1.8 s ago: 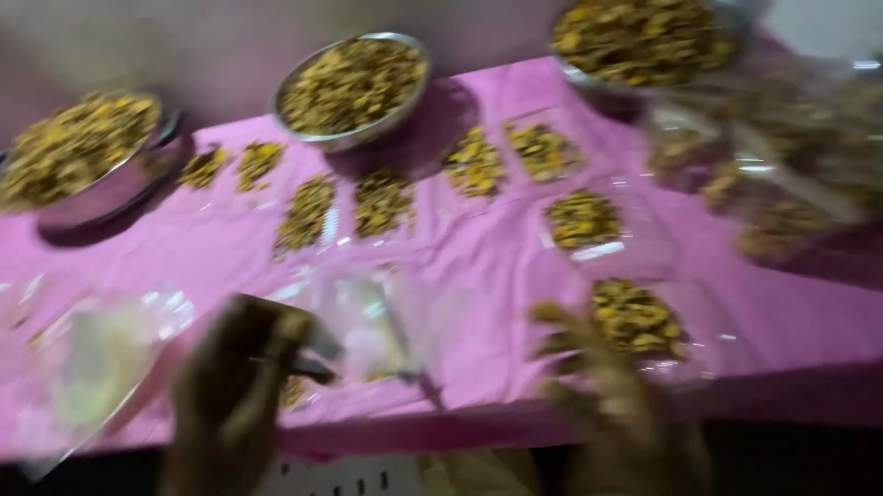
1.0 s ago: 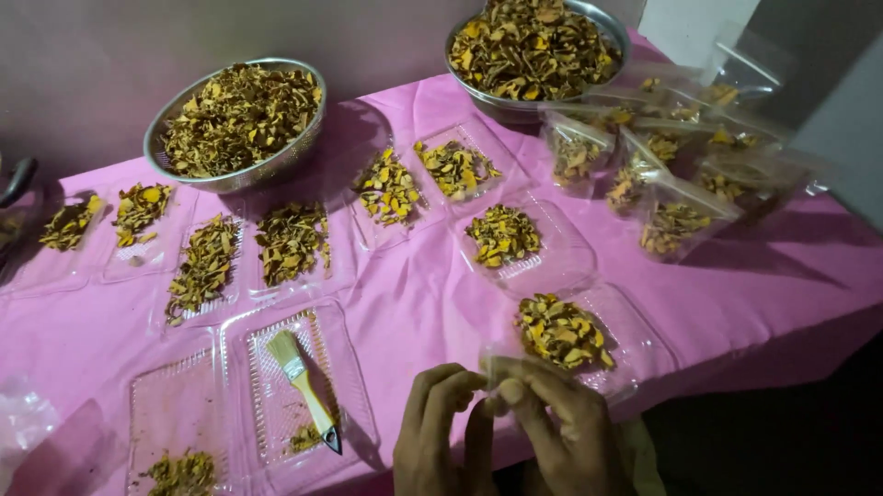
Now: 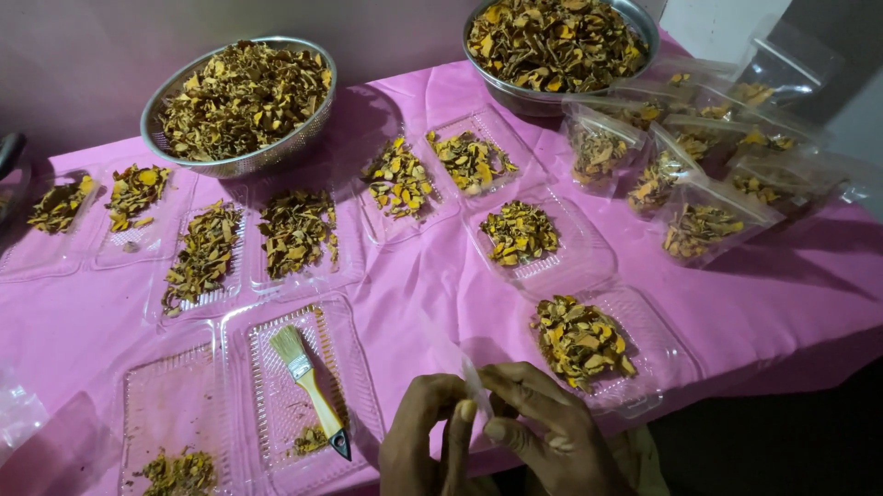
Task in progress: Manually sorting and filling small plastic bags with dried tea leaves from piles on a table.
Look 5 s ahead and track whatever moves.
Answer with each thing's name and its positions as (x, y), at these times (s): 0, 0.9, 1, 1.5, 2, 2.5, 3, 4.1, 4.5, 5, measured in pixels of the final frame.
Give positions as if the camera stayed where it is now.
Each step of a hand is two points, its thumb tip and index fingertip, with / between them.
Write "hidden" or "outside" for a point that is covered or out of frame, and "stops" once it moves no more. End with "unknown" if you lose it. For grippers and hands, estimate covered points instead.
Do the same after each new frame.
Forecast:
small clear zip bag: (459, 366) (443, 397) (447, 388) (452, 395) (432, 390) (442, 386) (427, 400) (516, 396) (514, 393) (536, 368)
left hand: (467, 401)/(477, 400) (462, 422)/(469, 469) (510, 425)/(465, 438) (443, 436)/(455, 475) (447, 399)/(444, 445) (481, 396)/(473, 434) (484, 419)/(466, 430) (493, 395)/(501, 355) (510, 406)/(499, 360) (561, 378)/(527, 325)
right hand: (487, 427)/(478, 372) (485, 412)/(483, 405) (504, 413)/(488, 403) (510, 387)/(495, 384) (515, 415)/(471, 389) (526, 421)/(486, 380) (489, 442)/(473, 414) (522, 454)/(503, 363) (538, 448)/(511, 396) (556, 413)/(538, 382)

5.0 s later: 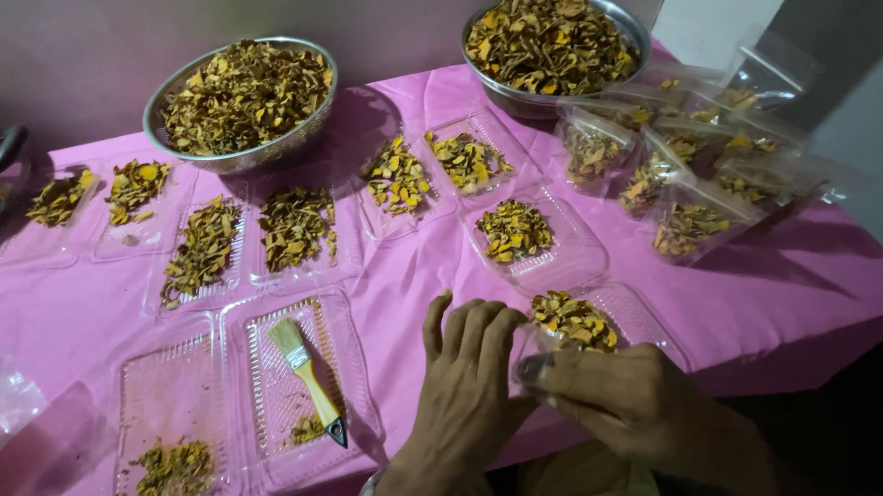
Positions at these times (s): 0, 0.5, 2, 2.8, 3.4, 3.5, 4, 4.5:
small clear zip bag: (527, 361) (546, 213) (456, 205) (458, 199) (453, 196) (457, 198) (465, 210) (465, 207)
portion of dried tea leaves: (515, 230) hidden (490, 263) (499, 260) (503, 238) (513, 218) (487, 178) (478, 180)
left hand: (552, 371)/(519, 319) (551, 210)/(528, 189) (464, 223)/(436, 186) (469, 218)/(443, 184) (467, 217)/(441, 190) (468, 219)/(444, 192) stops
right hand: (546, 404)/(528, 374) (561, 252)/(539, 244) (505, 266)/(488, 248) (507, 256)/(498, 250) (519, 239)/(510, 219) (534, 223)/(522, 205) (499, 180)/(495, 158) (497, 188)/(489, 166)

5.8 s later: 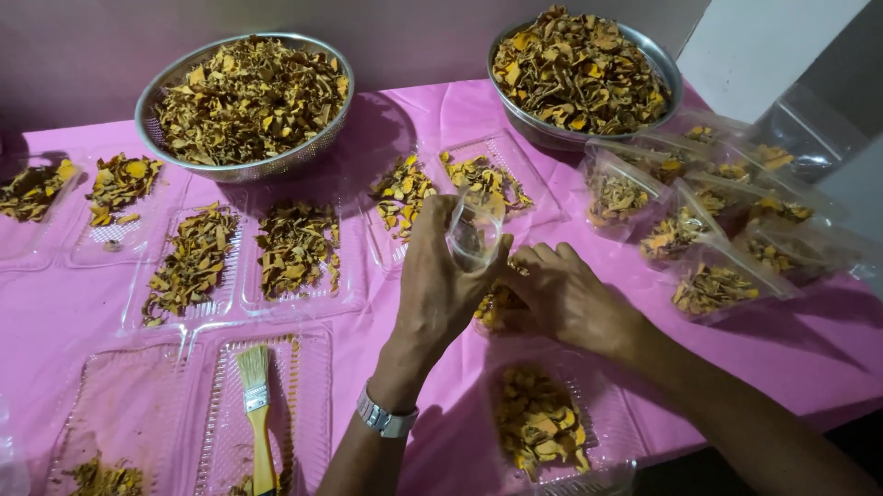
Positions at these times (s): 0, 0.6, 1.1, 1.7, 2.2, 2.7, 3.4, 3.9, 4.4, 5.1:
small clear zip bag: (475, 231) (483, 233) (488, 245) (481, 248) (484, 243) (476, 232) (475, 235) (472, 251) (472, 250) (489, 244)
portion of dried tea leaves: (497, 303) (505, 302) (540, 229) (495, 225) (506, 301) (506, 301) (509, 285) (521, 199) (498, 234) (494, 231)
left hand: (514, 242)/(465, 206) (489, 245)/(467, 228) (481, 257)/(458, 232) (476, 265)/(462, 236) (496, 261)/(471, 234) (510, 239)/(466, 212) (501, 255)/(457, 222) (475, 261)/(457, 233) (471, 256)/(454, 234) (501, 269)/(475, 235)
right hand: (501, 327)/(508, 280) (508, 314)/(504, 298) (539, 234)/(534, 200) (497, 237)/(487, 208) (532, 205)/(516, 182) (486, 321)/(495, 287) (495, 305)/(501, 286) (516, 201)/(520, 159) (497, 229)/(484, 194) (509, 224)/(490, 203)

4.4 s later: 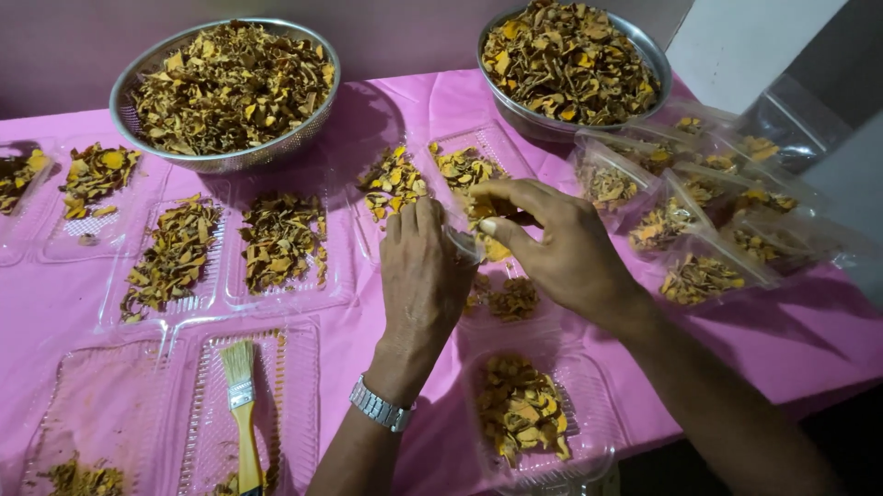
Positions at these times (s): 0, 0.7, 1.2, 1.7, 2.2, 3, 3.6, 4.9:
small clear zip bag: (462, 244) (479, 238) (464, 223) (463, 225) (462, 225) (468, 228) (468, 238) (475, 239)
portion of dried tea leaves: (488, 227) (484, 224) (484, 296) (484, 296) (494, 303) (512, 257) (480, 211) (472, 229)
left hand: (461, 250)/(444, 227) (491, 263)/(465, 228) (490, 238)/(448, 205) (487, 236)/(446, 206) (484, 235)/(445, 207) (468, 253)/(449, 220) (460, 261)/(446, 229) (493, 253)/(463, 231)
right hand: (487, 223)/(474, 187) (499, 217)/(481, 196) (475, 310)/(485, 275) (461, 314)/(472, 294) (514, 313)/(479, 282) (510, 267)/(499, 247) (480, 220)/(472, 192) (476, 217)/(467, 200)

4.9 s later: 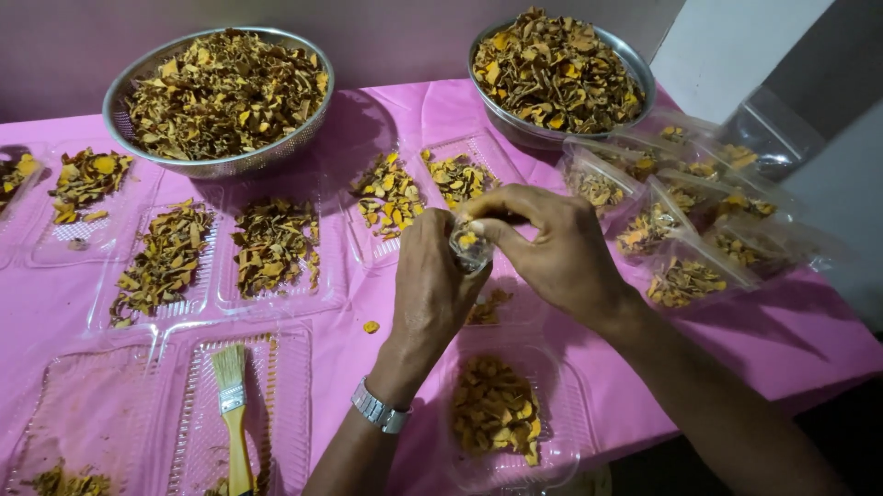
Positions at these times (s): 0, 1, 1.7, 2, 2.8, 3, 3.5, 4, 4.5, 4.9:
small clear zip bag: (469, 245) (477, 248) (453, 238) (344, 185) (394, 205) (432, 232) (441, 227) (451, 233) stops
portion of dried tea leaves: (466, 234) hidden (471, 310) (471, 310) (471, 310) (471, 310) (471, 310) (471, 311) (478, 308) (470, 318)
single yellow dried leaf piece: (371, 327) (371, 327) (371, 327) (371, 327) (472, 186) (432, 207) hidden hidden hidden hidden
left hand: (487, 259)/(458, 237) (508, 262)/(478, 242) (497, 252)/(467, 219) (388, 186)/(338, 167) (430, 215)/(381, 195) (463, 236)/(432, 212) (473, 244)/(434, 209) (483, 264)/(437, 214) (480, 246)/(442, 214) (467, 245)/(434, 217)
right hand: (471, 222)/(462, 206) (482, 309)/(464, 266) (472, 278)/(453, 248) (434, 293)/(432, 281) (478, 197)/(474, 177) (435, 210)/(435, 199) (483, 325)/(476, 298) (467, 326)/(446, 302) (494, 316)/(476, 307) (505, 341)/(479, 327)

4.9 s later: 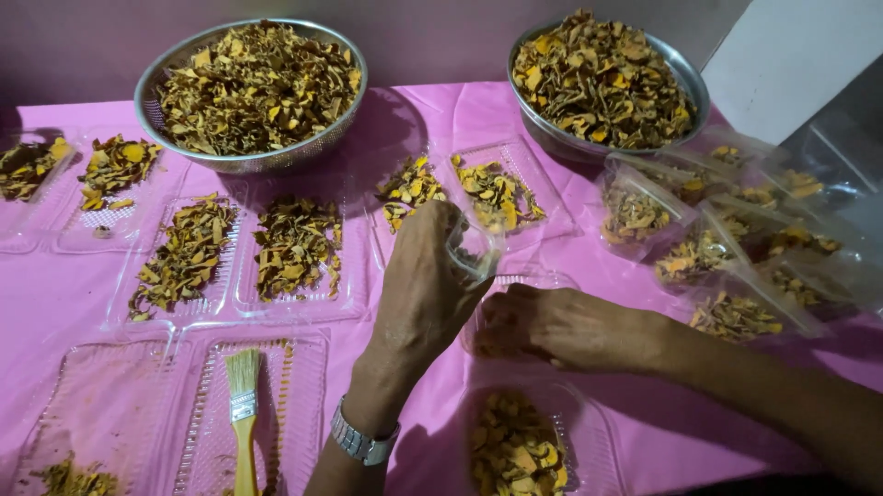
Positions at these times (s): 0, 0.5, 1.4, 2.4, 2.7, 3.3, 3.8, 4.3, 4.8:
small clear zip bag: (473, 251) (466, 237) (496, 265) (481, 251) (480, 250) (497, 265) (459, 258) (455, 250) (492, 275)
portion of dried tea leaves: (493, 339) (497, 343) (512, 244) (489, 255) (488, 253) (510, 266) (465, 234) (460, 230) (500, 266)
left hand: (494, 259)/(461, 227) (492, 256)/(453, 225) (518, 284)/(487, 241) (513, 258)/(470, 231) (509, 254)/(469, 231) (519, 278)/(493, 248) (483, 280)/(438, 224) (480, 261)/(441, 228) (505, 283)/(485, 249)
right hand: (526, 363)/(500, 345) (505, 358)/(491, 349) (513, 253)/(490, 237) (506, 355)/(523, 348) (507, 340)/(516, 345) (510, 248)/(502, 239) (493, 352)/(478, 349) (487, 339)/(487, 337) (515, 244)/(507, 236)

